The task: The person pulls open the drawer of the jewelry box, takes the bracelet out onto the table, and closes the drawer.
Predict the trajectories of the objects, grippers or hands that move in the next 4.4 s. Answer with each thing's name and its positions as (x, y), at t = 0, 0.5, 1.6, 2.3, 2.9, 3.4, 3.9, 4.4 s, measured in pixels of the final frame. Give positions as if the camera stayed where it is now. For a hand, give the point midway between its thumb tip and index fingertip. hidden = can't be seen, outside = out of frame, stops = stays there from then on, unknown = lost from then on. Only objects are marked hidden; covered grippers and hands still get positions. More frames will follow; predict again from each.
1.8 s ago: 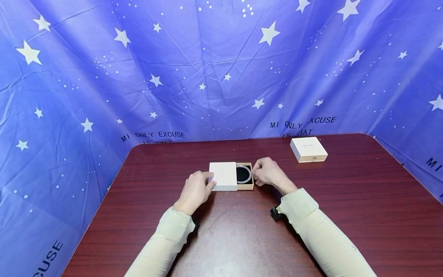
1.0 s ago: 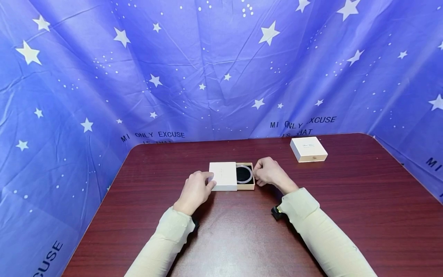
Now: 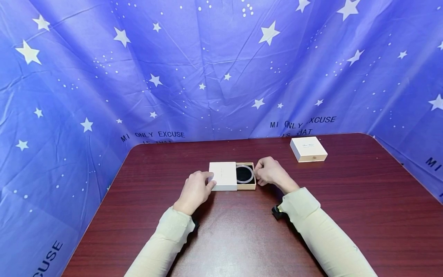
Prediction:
right hand: (263, 175) (264, 174) (265, 175) (266, 175) (267, 175) (267, 174) (268, 167) (261, 164)

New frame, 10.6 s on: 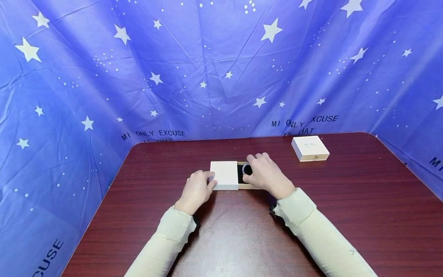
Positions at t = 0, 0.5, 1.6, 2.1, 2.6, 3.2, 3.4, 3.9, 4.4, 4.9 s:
pale translucent bangle bracelet: (252, 170) (254, 169) (260, 168) (263, 168) (267, 168) (270, 168) (271, 169) (273, 171) (274, 174) (274, 175)
right hand: (255, 171) (256, 169) (262, 168) (265, 168) (269, 168) (272, 168) (273, 168) (276, 171) (277, 174) (277, 174)

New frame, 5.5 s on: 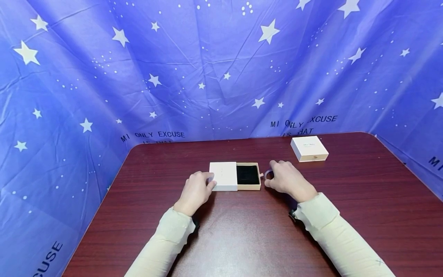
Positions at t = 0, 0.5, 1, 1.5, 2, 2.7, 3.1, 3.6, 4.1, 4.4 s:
right hand: (276, 176) (276, 177) (276, 177) (276, 176) (275, 168) (263, 169) (262, 172) (260, 172) stops

